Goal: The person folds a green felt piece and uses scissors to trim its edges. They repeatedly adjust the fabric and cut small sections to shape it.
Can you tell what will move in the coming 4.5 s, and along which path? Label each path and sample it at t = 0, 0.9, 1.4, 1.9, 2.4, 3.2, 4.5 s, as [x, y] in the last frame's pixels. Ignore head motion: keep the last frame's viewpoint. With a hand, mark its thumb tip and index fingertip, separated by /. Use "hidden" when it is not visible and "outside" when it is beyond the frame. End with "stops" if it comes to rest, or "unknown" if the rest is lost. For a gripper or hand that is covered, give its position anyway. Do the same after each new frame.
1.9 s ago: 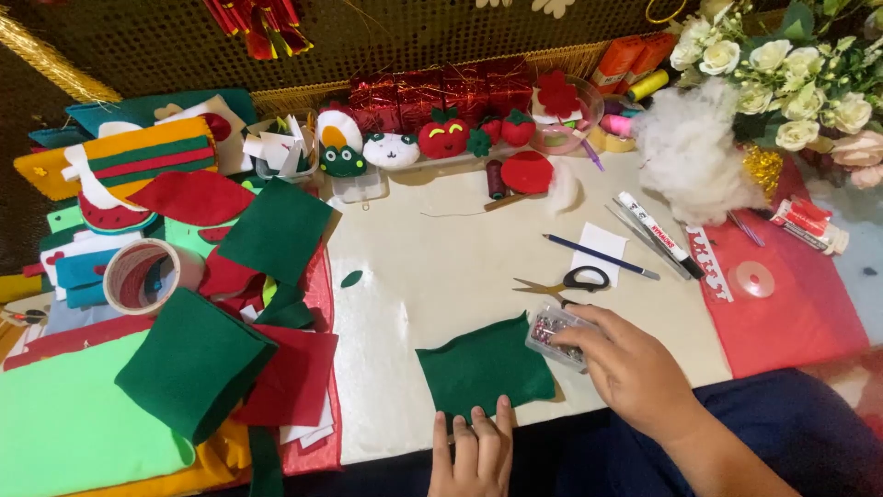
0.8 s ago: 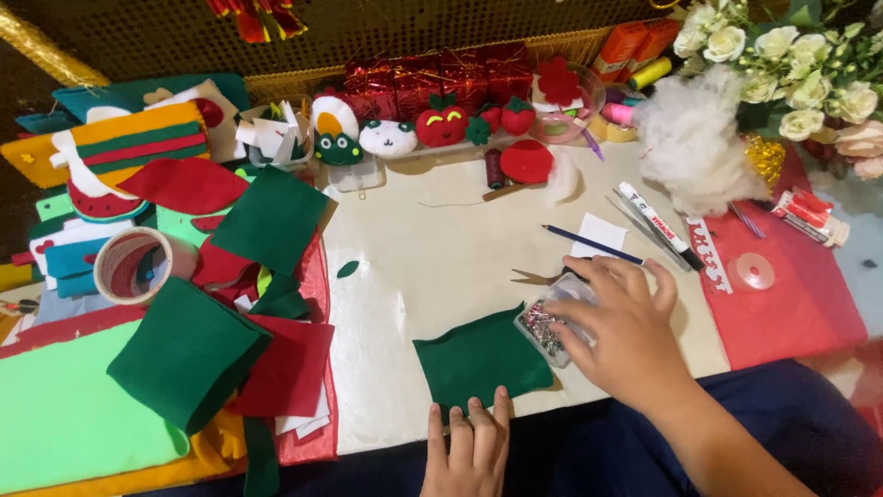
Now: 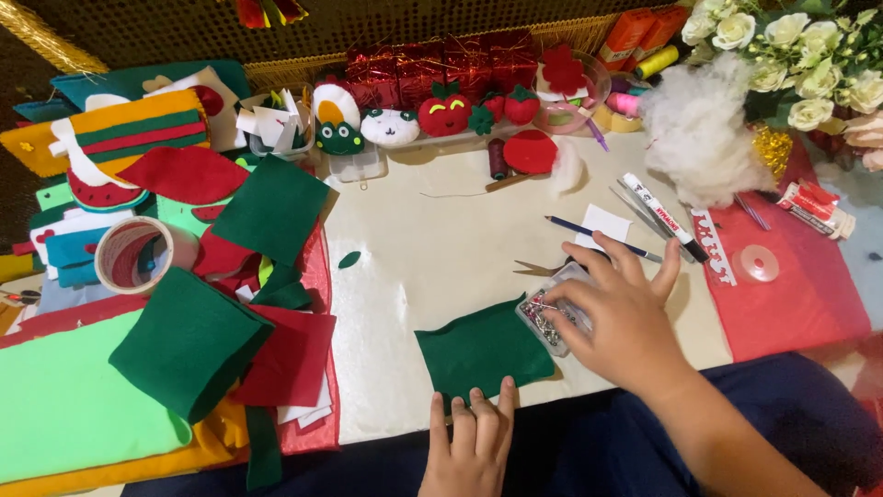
right hand: [546, 315]/[550, 313] [565, 308]/[564, 314] [557, 303]/[573, 315] [561, 311]/[572, 319] [565, 303]/[573, 317] [571, 293]/[572, 303] [563, 331]/[555, 329]

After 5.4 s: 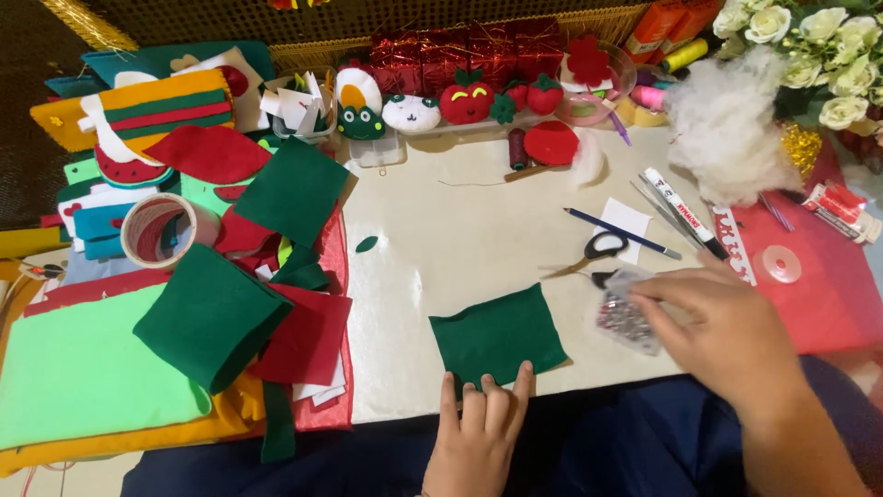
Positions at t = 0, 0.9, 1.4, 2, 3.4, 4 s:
clear plastic pin box: [631, 312] [659, 300] stops
sewing pin: hidden hidden [535, 345] [534, 347] [533, 345] [556, 295]
left hand: [501, 409]/[528, 367] [495, 400]/[527, 365] [500, 401]/[527, 363] [495, 395]/[528, 362] [500, 398]/[526, 364] [482, 366]/[480, 344]
right hand: [635, 303]/[630, 291] [630, 353]/[631, 346] [546, 359]/[541, 356] [542, 360]/[542, 360] [543, 359]/[541, 363] [580, 312]/[564, 296]

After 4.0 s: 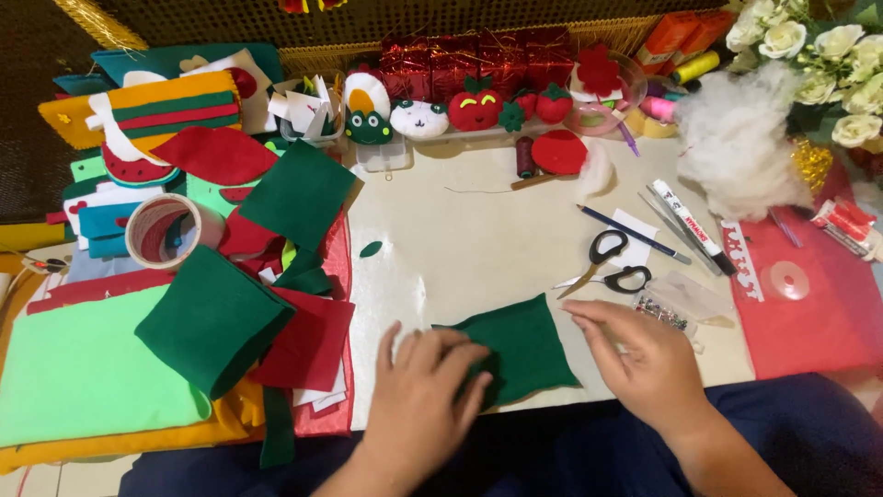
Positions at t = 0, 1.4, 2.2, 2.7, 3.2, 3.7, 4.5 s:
dark green felt piece: [510, 351] [507, 363] [506, 369] [502, 368] [492, 346] [502, 351] [496, 366]
sewing pin: [560, 308] [556, 278] [553, 248] stops
left hand: [484, 377]/[482, 354] [444, 350]/[472, 332] [443, 370]/[473, 341] [455, 359]/[461, 340] [457, 355]/[474, 327] [457, 369]/[489, 354] [483, 379]/[482, 368]
right hand: [584, 325]/[568, 308] [573, 319]/[551, 299] [533, 309]/[506, 307] [551, 349]/[550, 299] [540, 352]/[550, 264] [534, 358]/[539, 360] [530, 362]/[534, 337]

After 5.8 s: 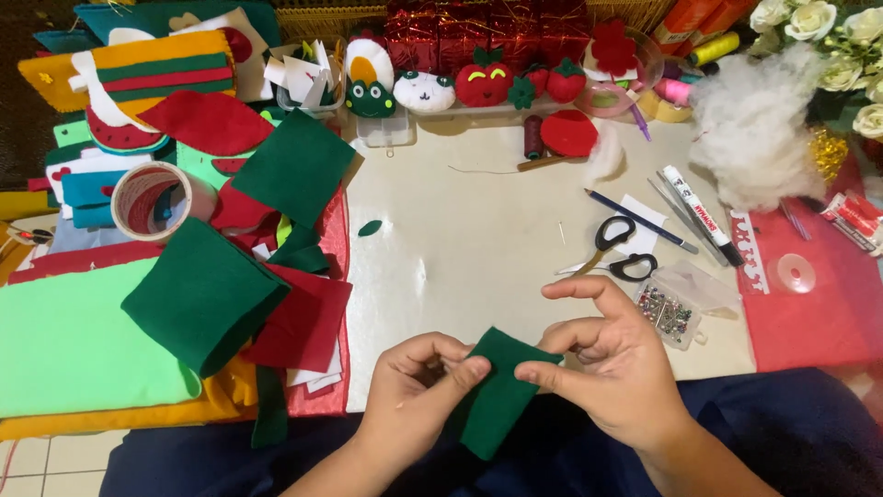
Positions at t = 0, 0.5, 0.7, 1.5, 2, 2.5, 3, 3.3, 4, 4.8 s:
dark green felt piece: [502, 387] [511, 320] [498, 324] [521, 344] [524, 335] [513, 340] [516, 362] [505, 384] [487, 390] [519, 407]
left hand: [483, 365]/[475, 366] [453, 392]/[483, 356] [475, 352]/[463, 364] [471, 360]/[471, 323] [486, 371]/[485, 348] [470, 365]/[429, 312] [482, 371]/[478, 361] [480, 363]/[479, 356] [475, 365]/[469, 351] [518, 455]/[522, 393]
right hand: [519, 370]/[543, 300] [520, 409]/[517, 404] [501, 416]/[483, 391] [534, 353]/[573, 277] [540, 346]/[571, 287] [529, 347]/[541, 295] [528, 366]/[561, 298] [515, 387]/[543, 307] [509, 376]/[505, 328] [590, 436]/[588, 447]

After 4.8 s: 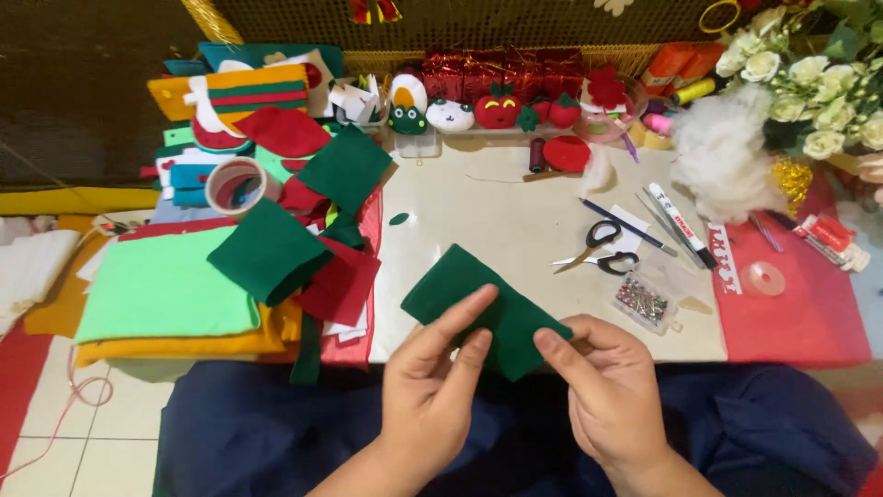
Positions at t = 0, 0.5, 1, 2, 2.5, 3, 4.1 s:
dark green felt piece: [486, 311] [502, 339] [531, 387] [473, 357] [466, 358] [458, 365] [473, 395]
black-handled scissors: [593, 253] [593, 253] [593, 253] [570, 234] [563, 230] [556, 222] [620, 362]
left hand: [483, 337]/[486, 292] [519, 380]/[506, 313] [528, 424]/[542, 376] [476, 397]/[449, 298] [492, 422]/[440, 303] [490, 429]/[427, 317] [490, 427]/[448, 362]
right hand: [540, 336]/[540, 346] [572, 369]/[574, 361] [585, 398]/[572, 396] [601, 247]/[581, 235] [608, 244]/[575, 224] [604, 229]/[573, 206] [640, 423]/[601, 344]

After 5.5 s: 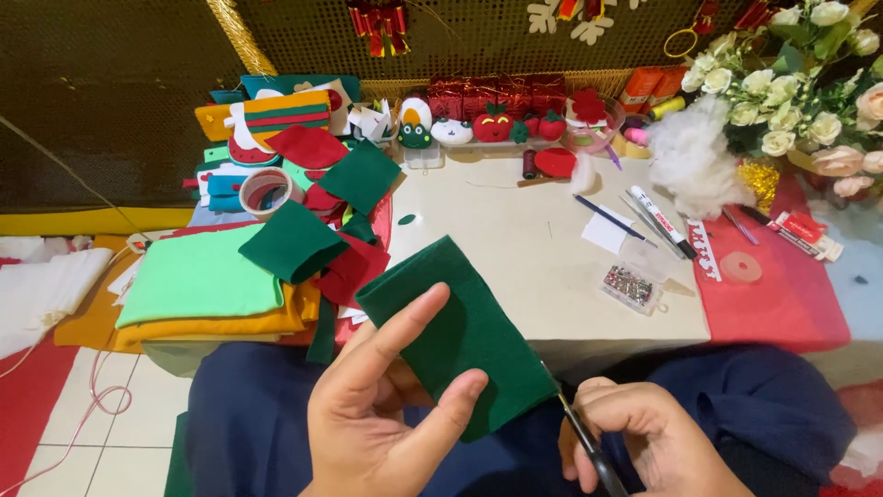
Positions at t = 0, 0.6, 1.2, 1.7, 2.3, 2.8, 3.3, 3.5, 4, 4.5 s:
dark green felt piece: [459, 337] [456, 336] [453, 337] [477, 346] [503, 384] [532, 422] [528, 411] [520, 414] [518, 421] [517, 425]
black-handled scissors: [579, 428] [576, 426] [576, 428] [645, 381] [693, 397] [668, 412] [691, 389] [705, 388] [634, 404] [635, 408]
left hand: [482, 376]/[435, 288] [480, 377]/[431, 289] [477, 376]/[428, 289] [505, 384]/[449, 321] [438, 354]/[398, 282] [538, 428]/[513, 376] [508, 413]/[567, 426] [513, 419]/[573, 399] [509, 416]/[559, 380] [511, 422]/[558, 385]
right hand: outside/[590, 494] [578, 478]/[597, 493] [579, 482]/[621, 490] [534, 428]/[594, 365] [564, 386]/[632, 343] [569, 421]/[613, 370] [581, 401]/[622, 341] [582, 400]/[638, 339] [616, 488]/[688, 422] [630, 486]/[696, 432]

